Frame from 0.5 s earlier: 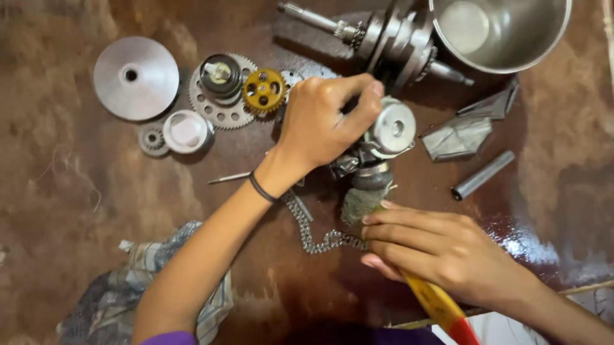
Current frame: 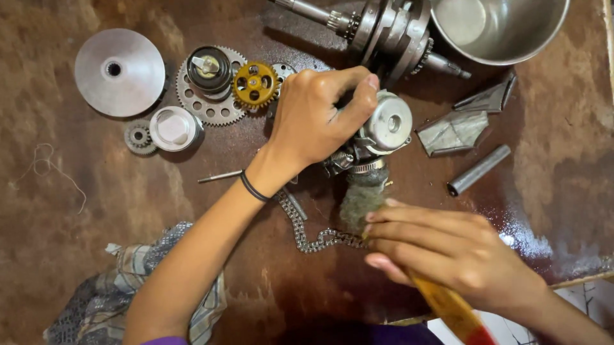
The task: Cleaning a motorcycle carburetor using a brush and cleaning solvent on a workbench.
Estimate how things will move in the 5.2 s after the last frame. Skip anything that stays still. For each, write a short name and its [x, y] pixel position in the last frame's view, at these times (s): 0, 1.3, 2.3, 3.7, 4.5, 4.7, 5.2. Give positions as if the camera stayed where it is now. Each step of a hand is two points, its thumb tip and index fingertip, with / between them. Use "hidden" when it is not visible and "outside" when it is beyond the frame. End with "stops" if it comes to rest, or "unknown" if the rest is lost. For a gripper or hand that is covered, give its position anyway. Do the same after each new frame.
yellow paintbrush with red tip: [414, 271] [406, 268] hidden hidden [480, 258] [439, 281] [486, 269]
metal motorcycle carburetor: [368, 142] [367, 143] [372, 138] [372, 139] [377, 134] [371, 136] [367, 162]
left hand: [376, 81]/[369, 91] [381, 87]/[373, 89] [382, 85]/[377, 81] [384, 77]/[379, 84] [394, 76]/[388, 84] [402, 61]/[364, 96] [404, 87]/[350, 132]

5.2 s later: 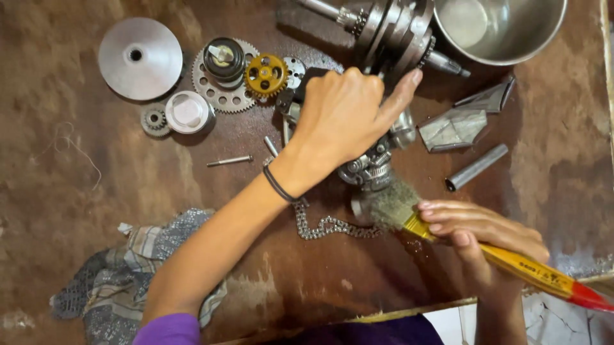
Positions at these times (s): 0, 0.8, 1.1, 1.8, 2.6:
yellow paintbrush with red tip: [485, 250] [401, 289] [418, 285] [451, 253] [415, 258]
metal motorcycle carburetor: [374, 149] [379, 145] [377, 144] [366, 149] [356, 139]
left hand: [414, 76]/[359, 119] [422, 85]/[417, 92] [431, 87]/[426, 99] [415, 97]/[411, 107] [328, 219]/[324, 175]
right hand: [452, 222]/[438, 224] [369, 271]/[374, 254] [380, 268]/[384, 253] [410, 236]/[406, 227] [391, 239]/[399, 206]

